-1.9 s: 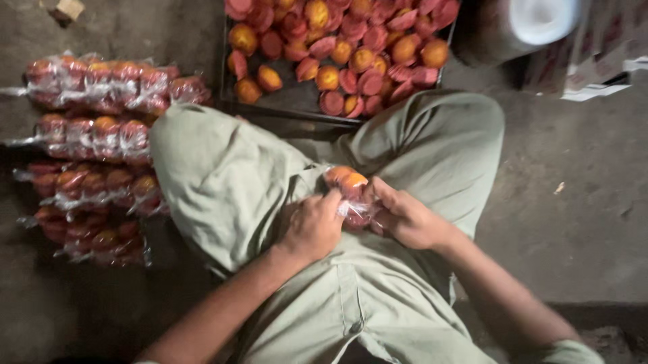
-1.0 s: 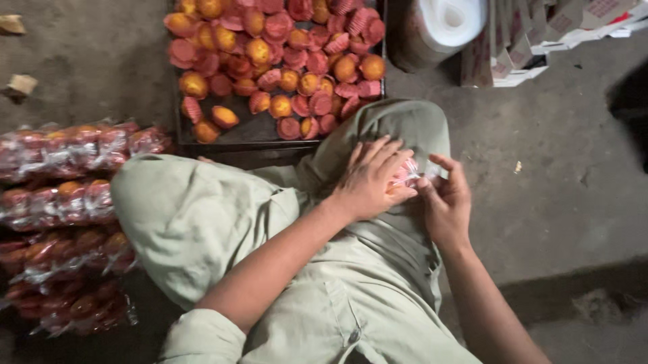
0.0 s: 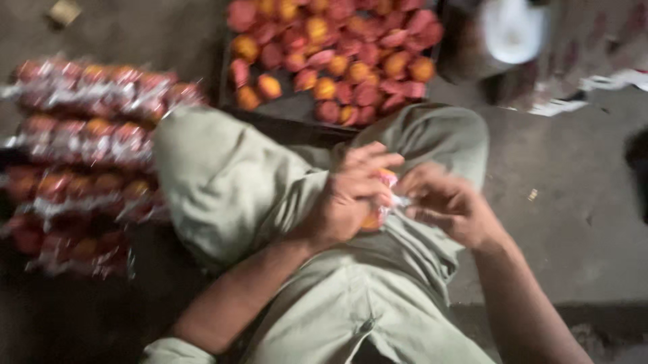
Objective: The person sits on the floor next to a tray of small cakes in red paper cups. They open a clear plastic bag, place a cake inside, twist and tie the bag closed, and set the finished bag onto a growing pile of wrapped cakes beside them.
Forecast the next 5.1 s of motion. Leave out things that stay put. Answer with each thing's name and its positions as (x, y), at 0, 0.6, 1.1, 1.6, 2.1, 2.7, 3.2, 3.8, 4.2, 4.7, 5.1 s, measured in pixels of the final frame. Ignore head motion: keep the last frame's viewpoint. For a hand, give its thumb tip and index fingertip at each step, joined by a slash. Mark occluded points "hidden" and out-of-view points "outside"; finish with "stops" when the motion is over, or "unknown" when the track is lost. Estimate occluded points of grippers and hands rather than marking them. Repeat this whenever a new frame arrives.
clear plastic bag of cakes: (379, 200) (125, 259) (100, 256) (116, 247) stops
clear plastic bag for cakes: hidden hidden hidden hidden hidden hidden (363, 146) (269, 90) (284, 95) (358, 124) (350, 132)
left hand: (378, 202)/(388, 200) (52, 265)/(73, 264) (38, 275)/(38, 269) (131, 249)/(81, 250) (181, 177)/(159, 153) (216, 142)/(193, 117) (323, 144)/(321, 142) (246, 101)/(239, 94) (258, 98)/(257, 96) (316, 123)/(318, 121) (294, 105)/(290, 121)
right hand: (412, 207)/(409, 190) (313, 185)/(304, 169) (310, 187)/(312, 173) (322, 184)/(322, 174) (457, 89)/(457, 81) (544, 25)/(558, 35) (397, 139)/(398, 149) (307, 166)/(309, 159) (311, 148)/(312, 144) (402, 115)/(400, 117) (403, 112)/(408, 115)

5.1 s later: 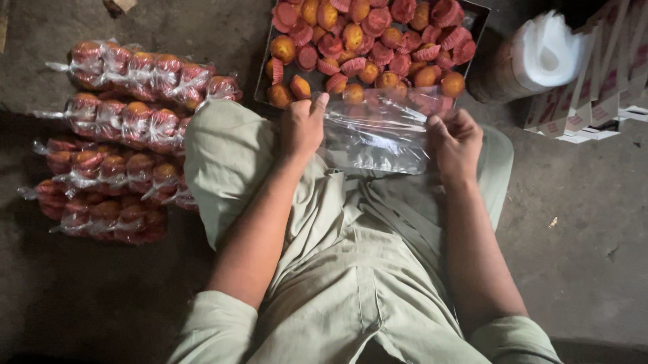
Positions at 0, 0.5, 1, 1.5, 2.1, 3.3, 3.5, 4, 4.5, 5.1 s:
clear plastic bag for cakes: (377, 131) (381, 148) (357, 163) outside outside (358, 59) (348, 72) (337, 120) (400, 158) (382, 100)
handful of cakes in red paper cups: hidden hidden hidden hidden hidden (377, 124) (375, 130) (456, 134) (418, 119) (381, 105)
left hand: (322, 99)/(316, 115) (362, 154)/(346, 155) (356, 146)/(363, 126) (292, 32)/outside (284, 46)/(281, 35) (367, 125)/(369, 110) (363, 131)/(362, 118) (327, 112)/(327, 103) (419, 135)/(436, 127) (373, 86)/(389, 64)
right hand: (435, 115)/(440, 119) (389, 173)/(392, 175) (382, 175)/(375, 162) (343, 88)/(342, 63) (286, 80)/(294, 60) (411, 126)/(412, 116) (398, 131)/(397, 119) (430, 148)/(474, 116) (394, 131)/(386, 114) (418, 106)/(403, 101)

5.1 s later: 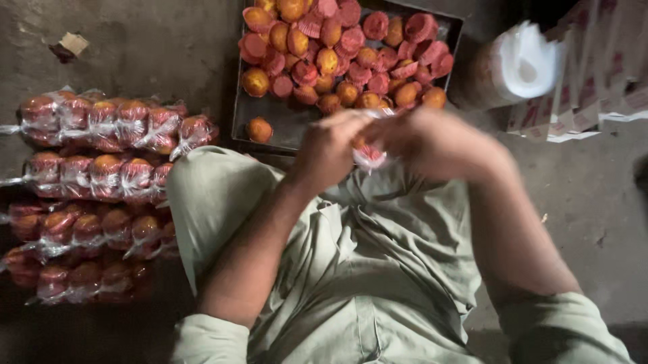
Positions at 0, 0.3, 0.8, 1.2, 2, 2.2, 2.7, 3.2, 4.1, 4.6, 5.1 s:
clear plastic bag for cakes: (369, 150) (308, 75) (296, 70) (294, 71) (343, 125) (376, 134) (437, 204) (440, 197) (360, 262) (436, 191) (447, 215)
handful of cakes in red paper cups: (369, 155) (303, 67) (288, 64) (285, 62) hidden hidden hidden hidden hidden hidden hidden
handful of cakes in red paper cups: hidden hidden hidden (358, 28) (351, 119) hidden hidden hidden hidden hidden hidden
left hand: (357, 136)/(372, 114) (276, 68)/(294, 46) (265, 62)/(281, 42) (265, 61)/(278, 44) (330, 118)/(355, 97) (365, 158)/(393, 140) (518, 278)/(524, 276) (496, 276)/(503, 273) (358, 272)/(350, 290) (422, 231)/(420, 222) (466, 248)/(487, 203)
right hand: (406, 153)/(390, 148) (394, 76)/(392, 56) (410, 26)/outside (346, 45)/(361, 11) (353, 151)/(346, 124) (374, 171)/(370, 164) (443, 252)/(445, 228) (472, 305)/(471, 283) (397, 284)/(379, 269) (430, 240)/(436, 208) (485, 223)/(487, 221)

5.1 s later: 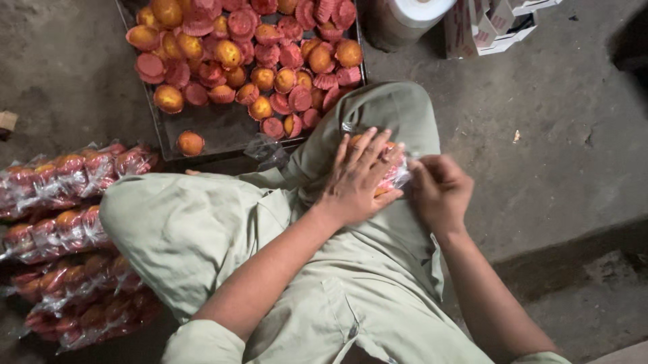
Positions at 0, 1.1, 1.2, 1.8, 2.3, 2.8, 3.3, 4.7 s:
clear plastic bag for cakes: (385, 168) (171, 293) (117, 338) (142, 322) (153, 315) stops
clear plastic bag for cakes: (266, 153) (266, 153) (266, 153) (264, 145) (267, 164) (264, 162) (300, 154) (287, 167)
left hand: (399, 196)/(400, 146) (126, 321)/(135, 310) outside/(73, 361) (66, 318)/(49, 322) (251, 155)/(249, 152) (221, 147)/(231, 155) (273, 179)/(264, 161) (269, 171)/(261, 152)
right hand: (419, 164)/(420, 161) (295, 185)/(285, 173) (290, 174)/(288, 168) (274, 150)/(274, 133) (277, 174)/(281, 163) (291, 167)/(294, 137) (318, 136)/(308, 129) (306, 160)/(309, 150)

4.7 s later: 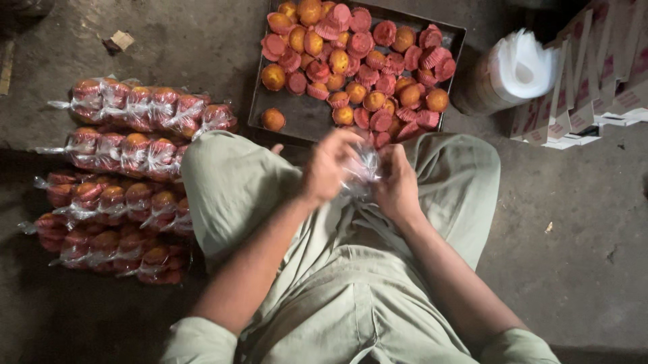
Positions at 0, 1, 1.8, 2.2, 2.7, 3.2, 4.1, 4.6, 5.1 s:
clear plastic bag for cakes: (360, 170) (258, 53) (336, 82) (348, 95) (360, 112) (391, 137) (332, 93) (271, 36) (281, 37)
handful of cakes in red paper cups: hidden hidden (356, 127) (365, 145) (390, 151) (370, 134) (330, 100) (266, 30) (274, 37)
handful of cakes in red paper cups: hidden hidden hidden hidden hidden hidden hidden (361, 32) (329, 4)
left hand: (352, 165)/(356, 145) (295, 103)/(276, 78) (343, 118)/(352, 109) (354, 142)/(357, 128) (347, 126)/(354, 116) (381, 158)/(392, 146) (318, 93)/(333, 75) (249, 39)/(260, 14) (263, 44)/(273, 20)
right hand: (379, 170)/(388, 162) (370, 98)/(379, 80) (354, 133)/(373, 114) (378, 150)/(395, 138) (378, 155)/(412, 138) (384, 171)/(383, 157) (371, 73)/(375, 74) (357, 45)/(369, 31) (319, 18)/outside

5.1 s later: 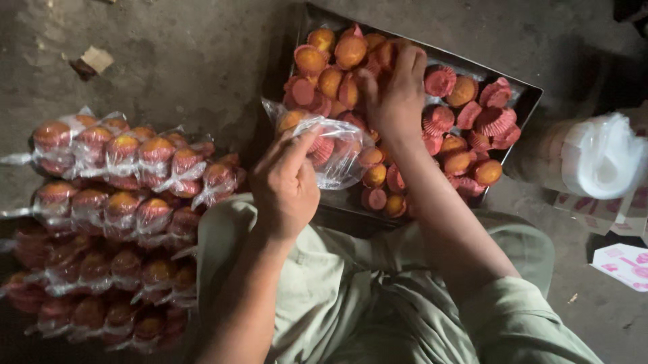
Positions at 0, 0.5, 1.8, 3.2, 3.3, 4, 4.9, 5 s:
clear plastic bag for cakes: (326, 148) (360, 181) (484, 330) (401, 336) (416, 318) (485, 325) outside outside
handful of cakes in red paper cups: (316, 146) (352, 181) hidden hidden hidden hidden hidden hidden
handful of cakes in red paper cups: (380, 61) (463, 169) hidden hidden hidden hidden hidden hidden
left hand: (299, 151)/(316, 127) (337, 180)/(358, 157) outside (381, 347)/(399, 351) (409, 348)/(420, 344) (485, 359)/(527, 341) outside outside
right hand: (364, 75)/(397, 43) (449, 180)/(492, 155) outside/(523, 349) outside/(440, 347) outside/(444, 343) (503, 362)/(510, 356) (433, 353)/(431, 326) (424, 315)/(424, 297)

